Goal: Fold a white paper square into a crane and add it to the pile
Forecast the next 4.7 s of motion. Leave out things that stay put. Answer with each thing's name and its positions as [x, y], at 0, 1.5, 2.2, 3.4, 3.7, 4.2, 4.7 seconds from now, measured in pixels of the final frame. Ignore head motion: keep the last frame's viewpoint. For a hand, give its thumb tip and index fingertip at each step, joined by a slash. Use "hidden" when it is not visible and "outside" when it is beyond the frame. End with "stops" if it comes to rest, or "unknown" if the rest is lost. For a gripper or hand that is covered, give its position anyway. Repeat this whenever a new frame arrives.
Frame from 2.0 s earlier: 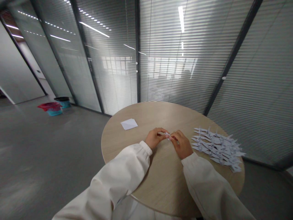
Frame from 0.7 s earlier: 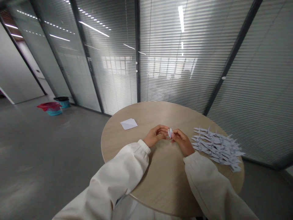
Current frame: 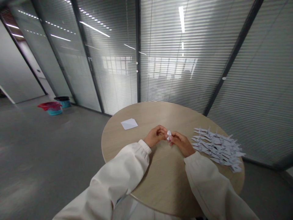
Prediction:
left hand: [170, 137]/[167, 133] [168, 136]/[168, 127] [168, 138]/[169, 136] [170, 137]/[168, 134] [170, 137]/[169, 135] [169, 134]/[167, 135] [167, 130]/[164, 133]

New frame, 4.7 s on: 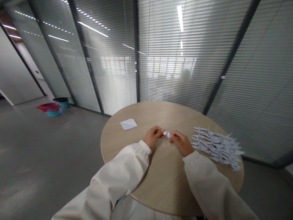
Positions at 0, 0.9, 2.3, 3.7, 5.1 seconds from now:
left hand: [166, 130]/[164, 133] [165, 130]/[163, 132] [165, 133]/[165, 134] [168, 135]/[166, 139] [167, 138]/[166, 140]
right hand: [170, 135]/[170, 138] [168, 139]/[168, 138] [168, 139]/[168, 141] [171, 137]/[172, 141] [173, 141]/[170, 142]

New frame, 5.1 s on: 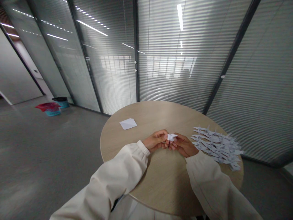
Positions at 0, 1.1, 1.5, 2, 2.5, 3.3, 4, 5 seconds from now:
left hand: [168, 137]/[167, 139] [165, 136]/[163, 140] [166, 132]/[168, 134] [167, 131]/[167, 130] [168, 135]/[168, 136] [168, 134]/[167, 136] [168, 135]/[167, 137] [170, 139]/[167, 141]
right hand: [174, 140]/[170, 141] [175, 142]/[174, 145] [174, 138]/[174, 143] [169, 136]/[168, 139] [170, 135]/[170, 136] [170, 136]/[169, 134] [170, 138]/[169, 135] [172, 139]/[169, 137]

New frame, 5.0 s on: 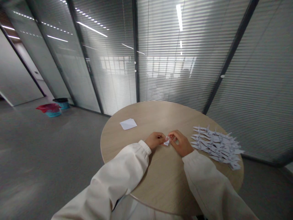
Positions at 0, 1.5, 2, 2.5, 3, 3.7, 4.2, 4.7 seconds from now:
white paper crane: [167, 141] [165, 139] [166, 139] [166, 139] [166, 139] [166, 138] [168, 132] [170, 136]
left hand: [170, 140]/[167, 142] [168, 135]/[166, 138] [169, 135]/[167, 137] [169, 135]/[167, 137] [168, 134]/[167, 137] [167, 132]/[169, 135] [170, 137]/[167, 131] [170, 141]/[169, 136]

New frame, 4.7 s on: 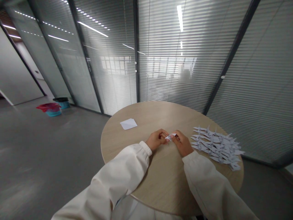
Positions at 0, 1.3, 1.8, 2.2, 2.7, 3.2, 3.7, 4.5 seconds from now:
white paper crane: [170, 137] [170, 134] [170, 133] [170, 133] [169, 132] [167, 129] [169, 132] [169, 133]
left hand: [170, 141]/[169, 136] [168, 136]/[166, 140] [166, 134]/[163, 138] [164, 132]/[164, 135] [163, 130]/[163, 135] [162, 128]/[162, 133] [166, 131]/[163, 136] [166, 132]/[165, 137]
right hand: [172, 136]/[171, 137] [176, 133]/[176, 136] [176, 134]/[176, 135] [177, 133]/[176, 134] [177, 133]/[175, 134] [179, 131]/[177, 129] [172, 135]/[173, 135] [173, 134]/[173, 136]

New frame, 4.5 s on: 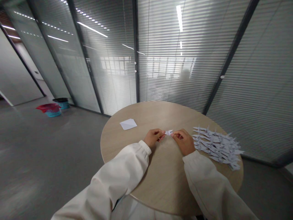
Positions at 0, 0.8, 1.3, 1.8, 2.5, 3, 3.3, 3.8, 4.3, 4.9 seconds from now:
white paper crane: [168, 133] [169, 133] [169, 132] [172, 131] [192, 121] [190, 125] [190, 126] [193, 127] stops
left hand: [166, 131]/[164, 137] [166, 132]/[165, 137] [166, 132]/[164, 137] [166, 132]/[166, 136] [166, 131]/[166, 136] [166, 131]/[165, 136] [165, 131]/[165, 136] [165, 131]/[165, 135] [161, 136]/[161, 129] unknown
right hand: [173, 134]/[173, 136] [173, 133]/[173, 136] [174, 133]/[174, 135] [177, 132]/[177, 134] [194, 120]/[195, 121] [194, 124]/[195, 125] [194, 125]/[196, 126] [194, 111]/[209, 106] [165, 136]/[168, 127] [163, 140]/[165, 133]

